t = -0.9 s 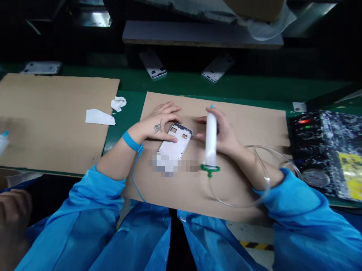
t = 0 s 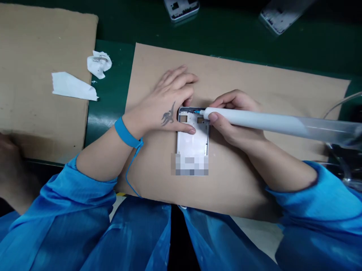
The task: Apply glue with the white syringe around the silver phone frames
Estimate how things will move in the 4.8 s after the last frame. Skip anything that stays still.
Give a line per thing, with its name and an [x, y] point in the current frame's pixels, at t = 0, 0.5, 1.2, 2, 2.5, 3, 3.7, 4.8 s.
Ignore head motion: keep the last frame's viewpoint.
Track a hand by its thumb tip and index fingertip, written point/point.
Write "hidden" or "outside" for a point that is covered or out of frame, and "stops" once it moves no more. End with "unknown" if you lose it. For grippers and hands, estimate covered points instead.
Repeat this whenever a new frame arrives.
white glue syringe: [277, 123] [274, 124] [273, 124] [275, 121] [276, 120] [279, 120] [285, 119] [289, 120]

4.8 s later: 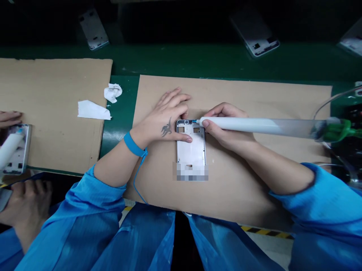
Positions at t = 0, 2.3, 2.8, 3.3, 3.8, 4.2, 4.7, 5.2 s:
white glue syringe: [269, 126] [281, 127] [218, 128] [282, 117] [259, 135] [255, 133] [257, 131] [256, 129]
silver phone frame: [191, 149] [247, 79] stops
silver phone frame: hidden [241, 99] [192, 131] [192, 148] stops
left hand: [196, 147]/[184, 123] [178, 115]/[170, 91] [176, 124]/[186, 102] [189, 142]/[188, 120] [194, 140]/[186, 121] stops
right hand: [196, 123]/[205, 120] [243, 120]/[286, 91] [205, 123]/[209, 101] [216, 128]/[206, 121] [193, 126]/[201, 120] stops

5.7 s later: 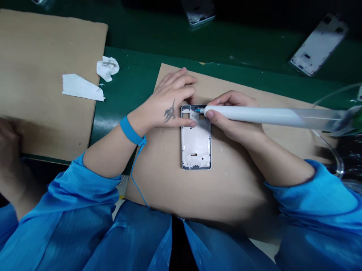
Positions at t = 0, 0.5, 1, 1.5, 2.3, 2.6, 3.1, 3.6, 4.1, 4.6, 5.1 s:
white glue syringe: [274, 117] [277, 115] [277, 115] [281, 115] [280, 115] [271, 118] [277, 116] [258, 149] [230, 92] [283, 49] [319, 32]
silver phone frame: [196, 137] [196, 136] [196, 137] [196, 137] [195, 137] [196, 137] [195, 138] [196, 140] [212, 79] [229, 37] [229, 37]
silver phone frame: [198, 11] [198, 11] [198, 11] [198, 11] [198, 11] [198, 11] [198, 11] [198, 11] [198, 11] [283, 4] outside
left hand: [198, 130]/[194, 110] [197, 130]/[196, 109] [198, 129]/[199, 109] [196, 131]/[197, 110] [200, 132]/[190, 109] [200, 131]/[191, 109] [199, 132]/[190, 109] [190, 98]/[185, 74] [183, 123]/[180, 73] [180, 128]/[178, 79] [176, 118]/[176, 77]
right hand: [200, 111]/[208, 109] [201, 112]/[211, 110] [204, 110]/[212, 110] [203, 110]/[213, 109] [200, 109]/[211, 105] [197, 113]/[208, 105] [199, 110]/[210, 105] [212, 130]/[218, 103] [218, 71]/[224, 50] [277, 39]/[321, 8] [298, 31]/outside

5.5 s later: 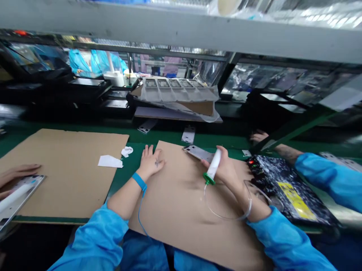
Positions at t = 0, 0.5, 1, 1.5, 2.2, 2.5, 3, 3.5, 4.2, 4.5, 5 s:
white glue syringe: [214, 166] [196, 158] [201, 160] [209, 158] [209, 164] [208, 164] [205, 164] stops
silver phone frame: [199, 154] [176, 184] [177, 177] [177, 176] [177, 176] [176, 176] [177, 177] stops
left hand: [165, 161]/[160, 151] [173, 173]/[168, 161] [178, 179]/[177, 162] [180, 180]/[174, 165] [182, 176]/[181, 167] [182, 175]/[180, 167] [180, 174]/[179, 167] [180, 174]/[179, 167] [182, 176]/[179, 168] stops
right hand: [201, 161]/[216, 147] [184, 152]/[180, 145] [183, 156]/[180, 148] [185, 161]/[182, 161] [178, 167]/[182, 164] [179, 167]/[182, 164] [178, 168]/[182, 164] [178, 169]/[183, 165] stops

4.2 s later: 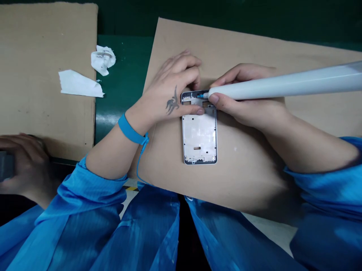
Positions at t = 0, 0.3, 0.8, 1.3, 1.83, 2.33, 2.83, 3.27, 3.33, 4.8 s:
white glue syringe: [283, 86] [282, 85] [285, 83] [288, 82] [290, 82] [287, 87] [335, 83] hidden hidden outside
silver phone frame: outside outside outside outside outside outside outside outside outside [277, 6]
left hand: [204, 115]/[199, 99] [203, 116]/[200, 98] [205, 118]/[199, 98] [203, 116]/[201, 97] [208, 116]/[204, 95] [208, 114]/[203, 95] [199, 87]/[195, 75] [179, 68]/[178, 56] [180, 70]/[179, 58] [185, 108]/[183, 58]
right hand: [203, 98]/[213, 94] [202, 99]/[216, 95] [204, 100]/[217, 92] [208, 94]/[218, 90] [207, 91]/[216, 89] [204, 96]/[214, 90] [241, 87]/[222, 72] unknown

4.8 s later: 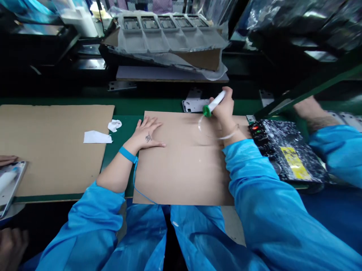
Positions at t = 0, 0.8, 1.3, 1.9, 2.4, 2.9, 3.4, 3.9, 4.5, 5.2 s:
white glue syringe: [215, 102] [219, 120] [214, 123] [207, 129] [203, 133] [202, 133] [202, 134] [203, 132] [206, 131] [209, 129]
silver phone frame: [196, 106] [201, 111] [178, 143] [173, 154] stops
left hand: [166, 147]/[162, 124] [167, 147]/[162, 124] [164, 139]/[164, 129] [172, 148]/[164, 137] [176, 151]/[166, 139] stops
right hand: [211, 102]/[221, 89] [206, 121]/[216, 104] unknown

